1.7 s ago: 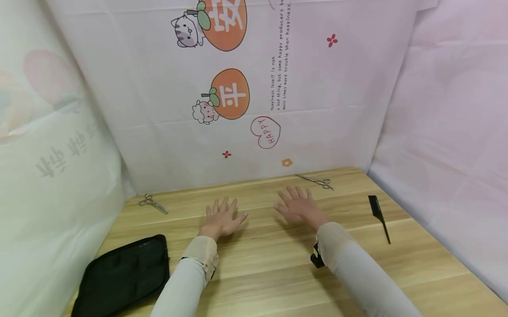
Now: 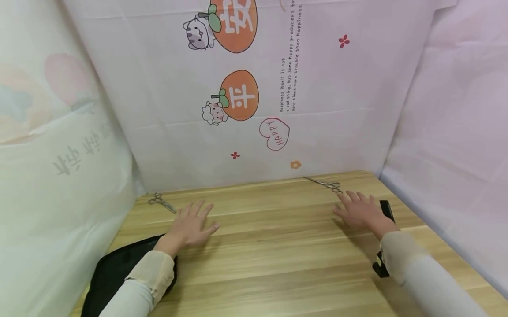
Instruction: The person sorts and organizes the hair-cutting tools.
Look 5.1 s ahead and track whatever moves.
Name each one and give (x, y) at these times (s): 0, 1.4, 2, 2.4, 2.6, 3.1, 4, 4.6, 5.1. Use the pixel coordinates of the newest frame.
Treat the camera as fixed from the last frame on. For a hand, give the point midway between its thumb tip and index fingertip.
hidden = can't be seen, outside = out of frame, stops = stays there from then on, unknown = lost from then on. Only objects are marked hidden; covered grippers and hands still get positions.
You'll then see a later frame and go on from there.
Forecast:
left hand: (220, 215) (177, 235) (161, 243) (158, 247) (154, 250) (146, 258) unknown
right hand: (340, 201) (376, 208) (381, 213) (385, 216) (387, 217) (388, 218) (391, 222) stops

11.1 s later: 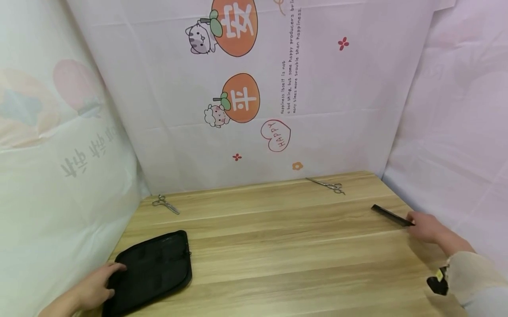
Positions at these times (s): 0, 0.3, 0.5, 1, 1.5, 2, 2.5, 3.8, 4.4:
black zippered tool case: (150, 272) (154, 271) (157, 270) (166, 268) (174, 265) (180, 262) (187, 259) (198, 257) (205, 254)
black tail comb: hidden hidden (394, 216) (389, 216) (386, 215) (381, 215) (375, 213) (366, 212) (362, 213)
left hand: (126, 281) (131, 278) (134, 277) (142, 274) (150, 270) (156, 266) (164, 264) (176, 260) (183, 259)

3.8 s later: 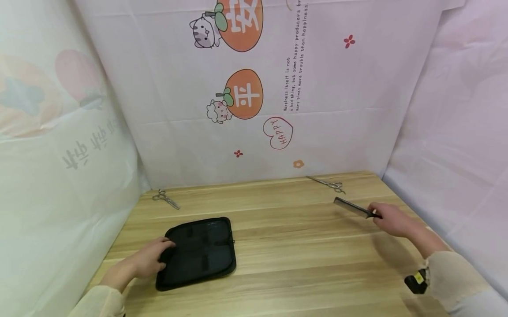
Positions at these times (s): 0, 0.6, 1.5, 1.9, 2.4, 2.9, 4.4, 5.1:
black zippered tool case: (198, 253) (206, 250) (218, 248) (222, 246) (230, 243) (237, 238) (253, 233) (255, 233)
black tail comb: (366, 212) (363, 213) (353, 215) (350, 214) (345, 215) (338, 217) (321, 220) (316, 222)
left hand: (176, 256) (183, 254) (195, 252) (200, 249) (209, 247) (216, 242) (232, 234) (234, 234)
right hand: (375, 217) (371, 218) (361, 219) (359, 219) (352, 220) (346, 220) (329, 224) (324, 225)

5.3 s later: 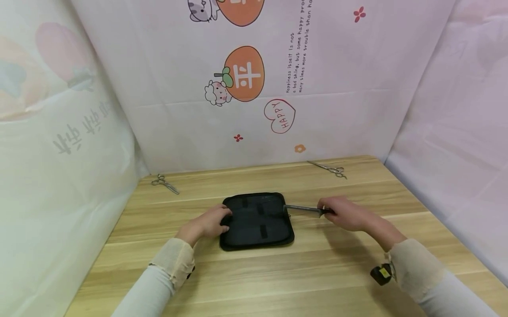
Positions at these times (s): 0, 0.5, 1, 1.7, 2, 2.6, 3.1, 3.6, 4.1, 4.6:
black zippered tool case: (257, 221) (261, 220) (266, 219) (269, 218) stops
black tail comb: (317, 210) (314, 212) (309, 212) (301, 214) (294, 215) (289, 216) (284, 217) (280, 218) (273, 219) (271, 219)
left hand: (236, 222) (240, 221) (246, 219) (248, 218) (249, 218) (252, 218) (255, 218) (262, 221) (267, 224) (264, 225)
right hand: (326, 214) (324, 215) (319, 215) (310, 216) (304, 218) (299, 219) (295, 219) (289, 220) (283, 221) (287, 222)

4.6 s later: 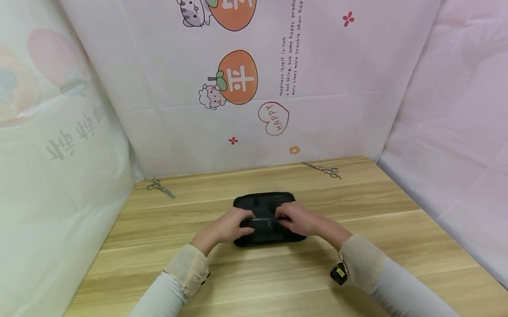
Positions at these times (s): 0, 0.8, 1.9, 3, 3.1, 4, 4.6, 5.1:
black tail comb: (267, 220) (261, 220) (252, 220) (247, 224) (246, 225) (247, 232) (250, 231) (254, 230)
left hand: (260, 226) (251, 226) (242, 226) (238, 228) (237, 229) (237, 236) (240, 235) (244, 234)
right hand: (282, 222) (297, 220) (296, 207) (293, 213) stops

